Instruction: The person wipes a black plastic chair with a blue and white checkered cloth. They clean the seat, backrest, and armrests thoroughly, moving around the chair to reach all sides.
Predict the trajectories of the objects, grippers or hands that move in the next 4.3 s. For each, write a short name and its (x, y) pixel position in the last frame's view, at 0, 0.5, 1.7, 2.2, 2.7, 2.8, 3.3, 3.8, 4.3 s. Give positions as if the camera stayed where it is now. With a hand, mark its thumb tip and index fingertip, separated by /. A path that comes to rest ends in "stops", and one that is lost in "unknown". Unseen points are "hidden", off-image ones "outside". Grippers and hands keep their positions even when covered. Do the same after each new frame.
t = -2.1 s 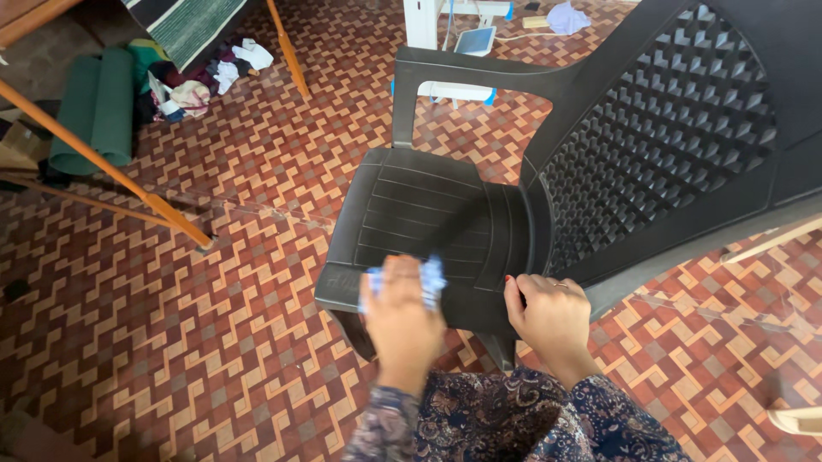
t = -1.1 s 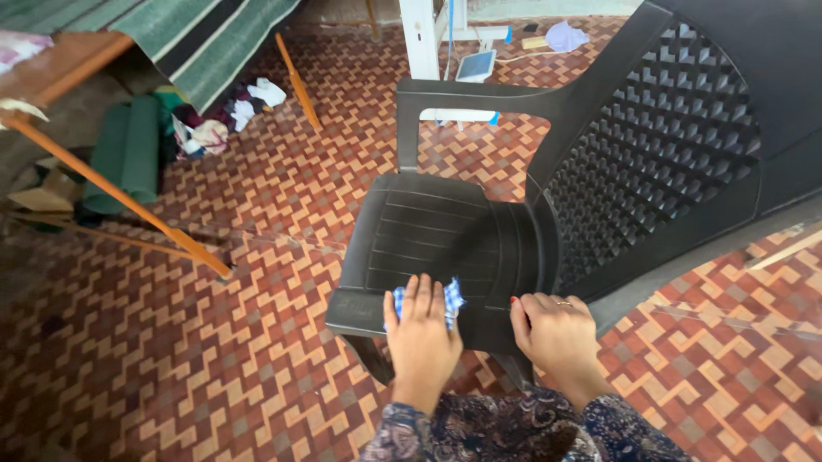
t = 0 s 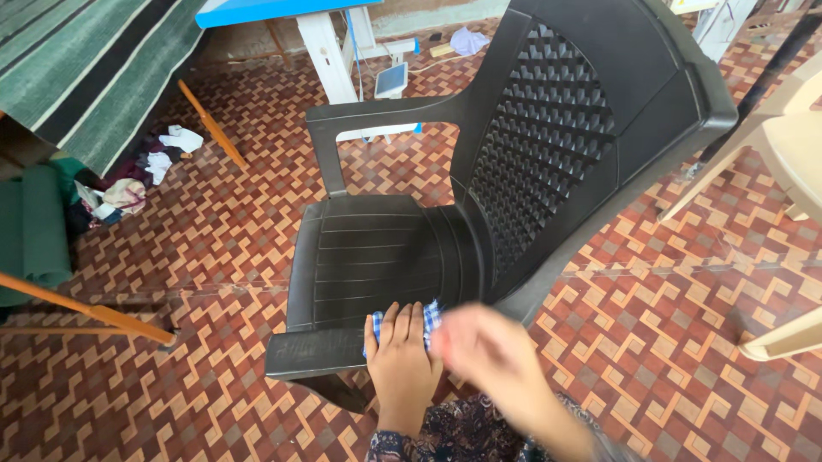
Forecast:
blue and white checkered cloth: (414, 323) (416, 328) (484, 325) (380, 348) (462, 344) (462, 344) (511, 322) (562, 310) (577, 252)
black plastic armchair: (482, 228) (482, 228) (482, 228) (484, 246) (472, 262) (471, 263) (476, 259) (475, 260) (470, 233)
left hand: (432, 337)/(416, 304) (439, 340)/(422, 308) (489, 349)/(479, 302) (384, 357)/(381, 339) (480, 355)/(464, 319) (470, 357)/(455, 322) (522, 340)/(494, 295) (576, 336)/(541, 280) (582, 265)/(584, 221)
right hand: (447, 332)/(442, 322) (457, 346)/(448, 337) (535, 317)/(514, 280) (504, 345)/(506, 339) (499, 342)/(490, 318) (503, 339)/(492, 318) (583, 327)/(558, 297) (630, 259)/(591, 256) (615, 229)/(614, 220)

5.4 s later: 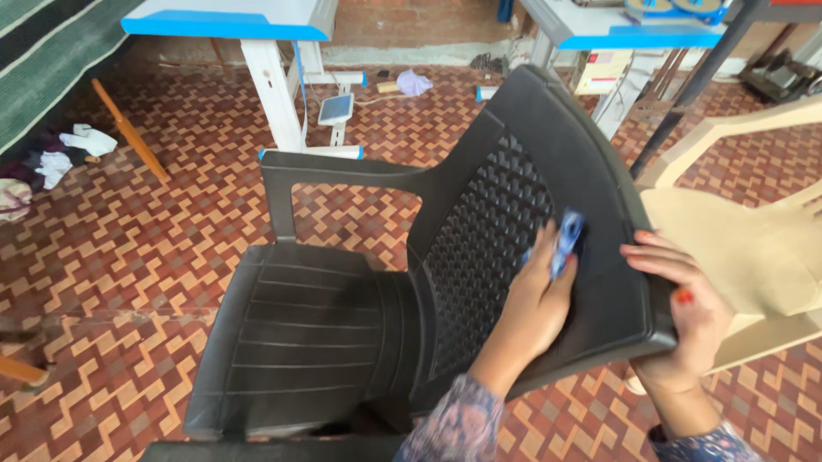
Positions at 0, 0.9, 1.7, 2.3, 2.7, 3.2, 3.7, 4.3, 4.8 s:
blue and white checkered cloth: (563, 244) (552, 190) (537, 170) (555, 126) (547, 116) (516, 101) (516, 135) (557, 149) (558, 164)
black plastic armchair: (437, 289) (439, 267) (446, 263) (444, 254) (445, 250) (438, 246) (443, 253) (442, 265) (443, 271)
left hand: (584, 268)/(575, 227) (580, 214)/(562, 175) (540, 198)/(546, 154) (548, 155)/(559, 115) (540, 147)/(551, 101) (518, 134)/(522, 91) (528, 161)/(532, 120) (554, 177)/(564, 137) (553, 190)/(561, 152)
right hand: (692, 288)/(642, 257) (642, 169)/(612, 174) (586, 164)/(602, 145) (579, 154)/(588, 142) (576, 155)/(587, 134) (573, 161)/(586, 135) (579, 157)/(587, 135) (592, 141)/(594, 147) (600, 168)/(608, 156)

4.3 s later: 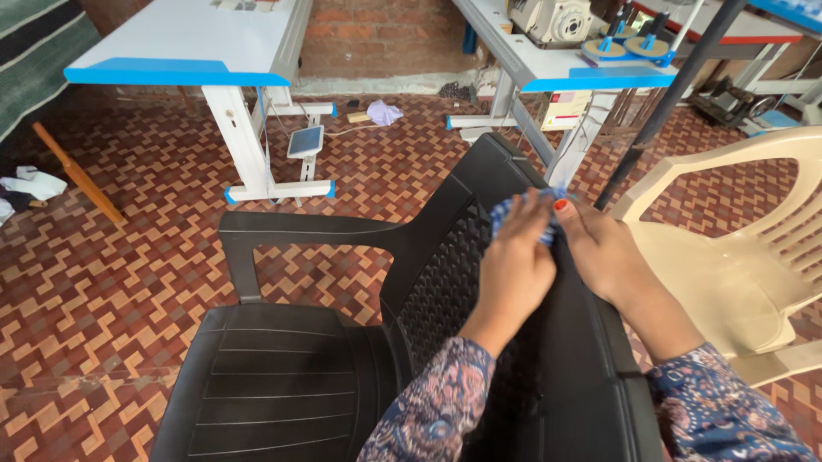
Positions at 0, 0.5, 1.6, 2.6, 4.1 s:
blue and white checkered cloth: (527, 214) (529, 229) (544, 273) (545, 291) (564, 343)
black plastic armchair: (411, 334) (411, 346) (414, 352) (415, 362) (414, 370)
left hand: (525, 243)/(534, 201) (525, 257)/(531, 216) (563, 294)/(565, 249) (567, 315)/(563, 271) (557, 375)/(581, 335)
right hand: (563, 208)/(565, 209) (573, 243)/(580, 222) (583, 245)/(572, 222) (584, 243)/(572, 222) (625, 313)/(599, 296)

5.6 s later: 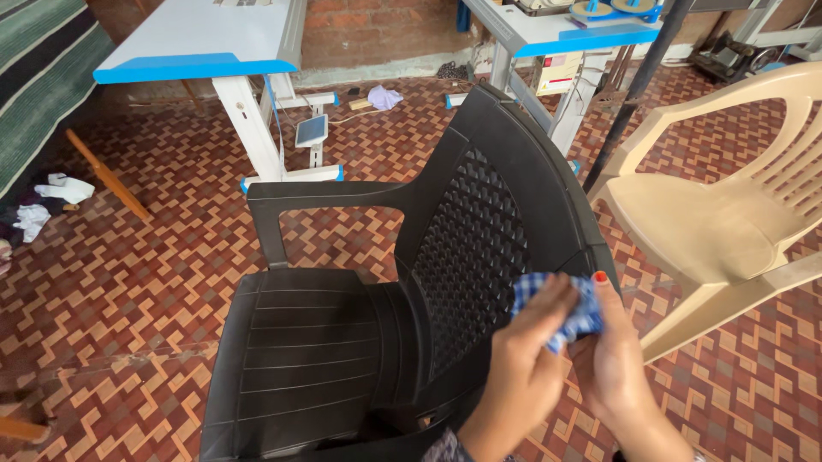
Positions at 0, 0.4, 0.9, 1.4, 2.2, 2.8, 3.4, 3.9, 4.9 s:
blue and white checkered cloth: (560, 307) (523, 301) (530, 286) (508, 258) (514, 229) (507, 229) (504, 192) (462, 165) (447, 166)
black plastic armchair: (426, 295) (423, 291) (424, 287) (424, 277) (419, 267) (419, 259) (417, 251) (412, 247) (405, 243)
left hand: (547, 330)/(561, 289) (524, 321)/(531, 288) (533, 302)/(538, 269) (522, 271)/(517, 242) (529, 244)/(522, 213) (520, 241)/(514, 206) (503, 214)/(497, 176) (474, 188)/(462, 153) (462, 187)/(451, 155)
right hand: (603, 282)/(573, 282) (556, 311)/(558, 293) (578, 271)/(575, 248) (558, 248)/(589, 235) (564, 221)/(560, 170) (550, 209)/(536, 157) (542, 202)/(528, 163) (536, 206)/(528, 162) (536, 207)/(530, 168)

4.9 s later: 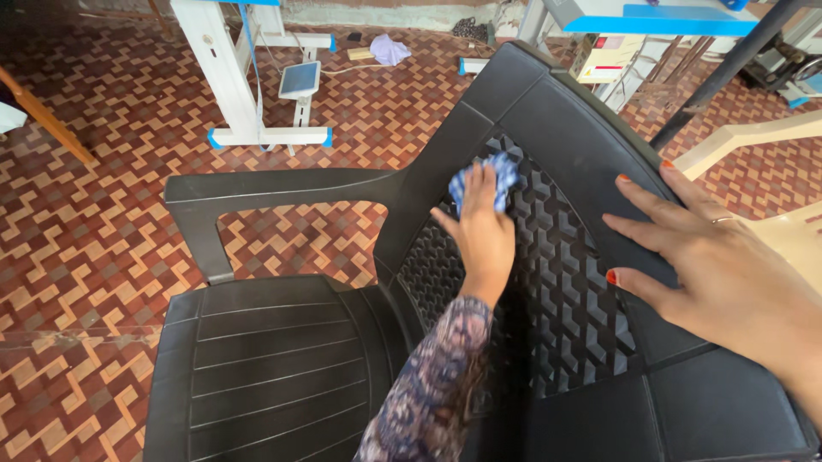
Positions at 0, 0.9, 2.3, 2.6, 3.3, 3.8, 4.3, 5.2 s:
blue and white checkered cloth: (484, 184) (550, 226) (576, 277) (586, 310) (572, 317) (594, 379) (598, 375) (526, 373)
black plastic armchair: (417, 295) (428, 300) (430, 316) (432, 319) (436, 321) (435, 330) (424, 334) (433, 340)
left hand: (500, 214)/(493, 170) (536, 265)/(553, 216) (564, 315)/(580, 265) (568, 344)/(588, 294) (571, 356)/(590, 307) (580, 412)/(612, 364) (580, 408)/(602, 360) (502, 405)/(518, 369)
right hand: (619, 281)/(617, 219) (616, 270)/(617, 220) (625, 256)/(615, 215) (627, 251)/(614, 215) (625, 243)/(613, 209) (638, 213)/(629, 198) (631, 319)/(640, 276) (645, 311)/(656, 277)

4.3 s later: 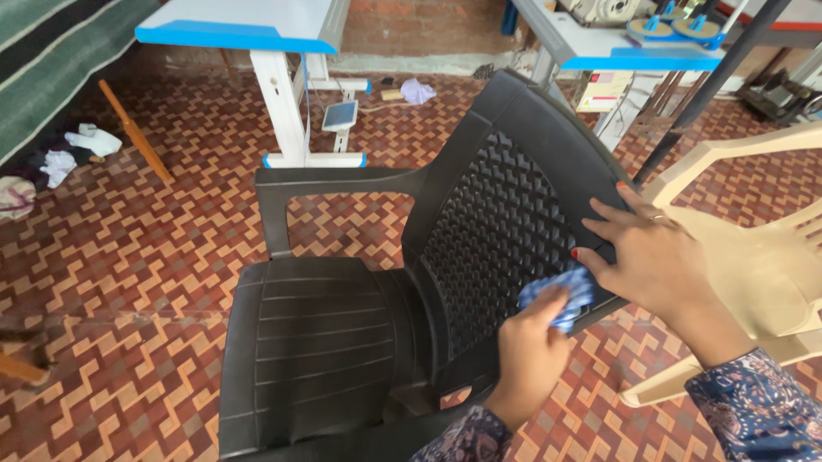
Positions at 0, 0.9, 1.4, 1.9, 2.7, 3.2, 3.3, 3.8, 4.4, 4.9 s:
blue and white checkered cloth: (560, 296) (515, 316) (393, 400) (420, 334) (358, 325) (350, 346) (353, 359) (392, 360) (382, 370) (386, 367)
black plastic armchair: (434, 276) (441, 279) (434, 286) (417, 268) (412, 255) (422, 275) (425, 277) (434, 293) (428, 283) (421, 290)
left hand: (548, 323)/(562, 285) (496, 341)/(509, 314) (379, 434)/(383, 393) (418, 369)/(414, 335) (344, 332)/(335, 317) (337, 350)/(328, 316) (336, 362)/(333, 325) (372, 363)/(363, 322) (372, 366)/(368, 347) (376, 363)/(371, 347)
right hand: (583, 256)/(591, 228) (591, 247)/(600, 226) (511, 330)/(528, 316) (530, 279)/(521, 240) (385, 379)/(401, 353) (545, 346)/(530, 315) (548, 340)/(534, 306) (535, 362)/(546, 317) (534, 334)/(599, 304) (577, 356)/(612, 323)

